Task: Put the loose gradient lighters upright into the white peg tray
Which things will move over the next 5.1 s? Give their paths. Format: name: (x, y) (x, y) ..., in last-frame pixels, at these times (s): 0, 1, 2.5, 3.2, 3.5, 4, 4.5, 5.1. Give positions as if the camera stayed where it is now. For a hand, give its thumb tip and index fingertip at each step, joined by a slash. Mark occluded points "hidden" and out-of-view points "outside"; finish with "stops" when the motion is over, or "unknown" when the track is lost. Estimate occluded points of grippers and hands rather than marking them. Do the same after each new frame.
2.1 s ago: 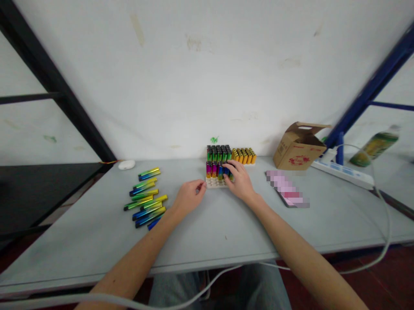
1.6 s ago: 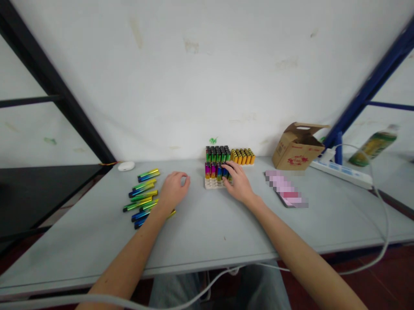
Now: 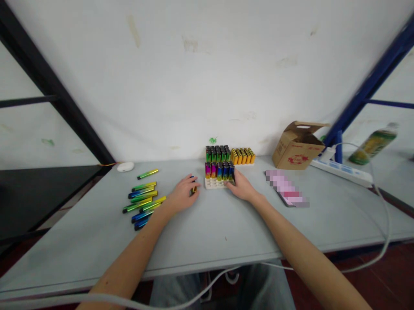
blue-to-yellow gradient lighter: (193, 187) (189, 174) (212, 186) (213, 184) stops
left hand: (198, 191)/(201, 186) (189, 178)/(191, 172) (215, 194)/(219, 194) (212, 190)/(221, 195) (209, 186)/(218, 195) (209, 185)/(214, 197) (213, 190)/(217, 196) (215, 191)/(218, 191)
right hand: (226, 181)/(227, 168) (226, 182)/(227, 168) (215, 182)/(215, 185) (216, 180)/(215, 183) (215, 180)/(214, 184) (213, 184)/(211, 190) (213, 183)/(211, 183) (214, 184)/(214, 182)

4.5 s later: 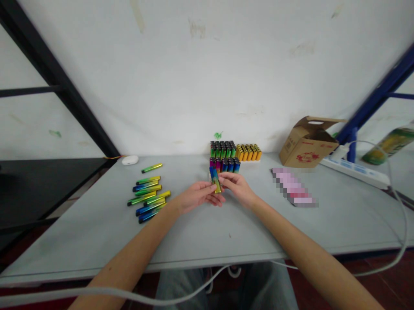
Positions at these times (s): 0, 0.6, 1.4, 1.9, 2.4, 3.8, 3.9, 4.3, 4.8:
blue-to-yellow gradient lighter: (215, 181) (217, 178) (199, 177) (198, 179) (196, 180) (209, 189) (209, 188) (195, 178) (190, 178)
left hand: (218, 186)/(222, 192) (219, 187)/(223, 187) (204, 173)/(205, 180) (198, 167)/(204, 181) (197, 168)/(198, 187) (209, 173)/(210, 196) (209, 173)/(209, 196) (194, 165)/(196, 186) (191, 168)/(192, 185)
right hand: (218, 179)/(215, 179) (219, 180)/(219, 178) (239, 160)/(225, 164) (226, 169)/(220, 175) (219, 176)/(215, 179) (216, 182)/(211, 187) (214, 181)/(210, 186) (251, 161)/(246, 161) (248, 165)/(243, 166)

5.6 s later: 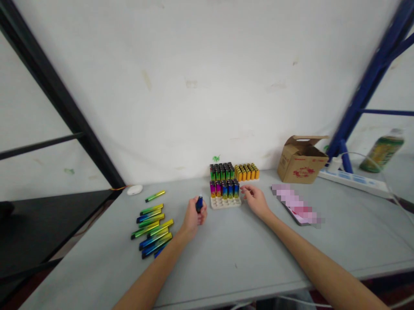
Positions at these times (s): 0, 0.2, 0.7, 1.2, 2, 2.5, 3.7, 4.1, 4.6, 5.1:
blue-to-yellow gradient lighter: (199, 205) (199, 205) (202, 205) (213, 203) (224, 201) (225, 192) (224, 192) (222, 193) stops
left hand: (200, 197)/(202, 211) (199, 196)/(202, 211) (200, 195)/(206, 210) (216, 201)/(216, 201) (219, 203)/(221, 204) (212, 203)/(214, 204) (212, 204)/(214, 211) (213, 205)/(215, 211) (213, 206)/(214, 211) (195, 199)/(195, 198)
right hand: (244, 190)/(240, 189) (243, 190)/(239, 190) (243, 191)/(239, 191) (240, 191)/(237, 191) (227, 197)/(228, 191) (222, 194)/(220, 188) (222, 192)/(220, 187) (223, 191)/(220, 188) (226, 191)/(220, 185) (232, 195)/(227, 184)

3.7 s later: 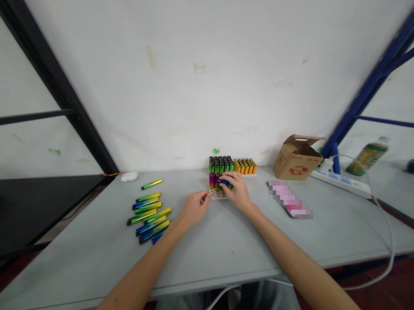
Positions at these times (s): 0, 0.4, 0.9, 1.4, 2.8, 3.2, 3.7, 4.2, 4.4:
green-to-yellow gradient lighter: (148, 197) (148, 197) (148, 197) (148, 197) (196, 192) (200, 191) stops
blue-to-yellow gradient lighter: (146, 203) (146, 203) (146, 203) (146, 203) (146, 203) (146, 203) (149, 200) (186, 188) (187, 189)
left hand: (211, 195)/(212, 202) (212, 196)/(213, 202) (211, 196)/(212, 202) (194, 189)/(193, 188) (192, 195)/(191, 193) (190, 192)/(180, 192) (186, 193)/(176, 193) (188, 193)/(194, 187) (184, 194)/(188, 185)
right hand: (221, 184)/(219, 179) (223, 182)/(219, 180) (226, 183)/(220, 177) (230, 187)/(226, 176) (230, 188)/(235, 172) stops

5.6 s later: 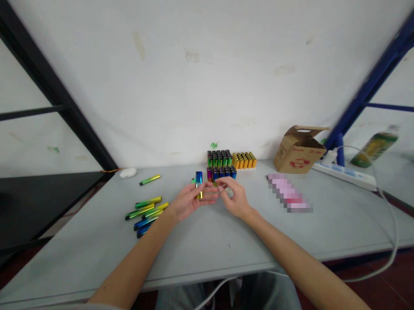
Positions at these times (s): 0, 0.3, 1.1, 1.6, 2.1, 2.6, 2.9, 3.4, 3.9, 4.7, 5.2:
blue-to-yellow gradient lighter: (199, 184) (210, 193) (218, 192) (213, 190) (199, 181) (195, 186) (193, 185) (192, 186) (202, 194) (207, 196) (207, 196)
left hand: (206, 184)/(212, 185) (217, 197)/(222, 202) (223, 203)/(223, 212) (220, 198)/(221, 200) (204, 185)/(208, 183) (200, 188)/(200, 184) (189, 175)/(200, 184) (191, 178)/(194, 193) (203, 181)/(205, 201) (206, 183)/(206, 205) (206, 184)/(207, 205)
right hand: (221, 188)/(215, 183) (212, 189)/(209, 191) (239, 167)/(212, 178) (241, 166)/(216, 173) (258, 164)/(248, 165) (233, 177)/(231, 183) (228, 187)/(232, 182) (227, 187)/(231, 182) (221, 184)/(216, 182) (211, 192)/(208, 200) (212, 193)/(209, 201)

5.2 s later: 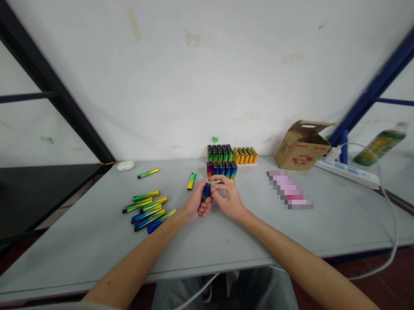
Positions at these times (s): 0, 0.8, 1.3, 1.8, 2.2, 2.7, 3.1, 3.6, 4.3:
blue-to-yellow gradient lighter: (206, 191) (195, 183) (194, 182) (193, 182) (196, 183) (205, 184) (212, 184) (215, 180) (214, 174)
left hand: (206, 179)/(206, 201) (195, 175)/(196, 191) (193, 175)/(196, 189) (193, 174)/(195, 188) (191, 171)/(201, 186) (205, 180)/(211, 182) (217, 188)/(214, 184) (215, 187)/(211, 181) (194, 185)/(190, 186)
right hand: (211, 188)/(208, 196) (242, 165)/(236, 167) (240, 167)/(235, 162) (239, 167)/(234, 164) (239, 167)/(233, 164) (241, 167)/(236, 162) (223, 181)/(219, 176) (218, 180)/(218, 174) (212, 175)/(208, 170)

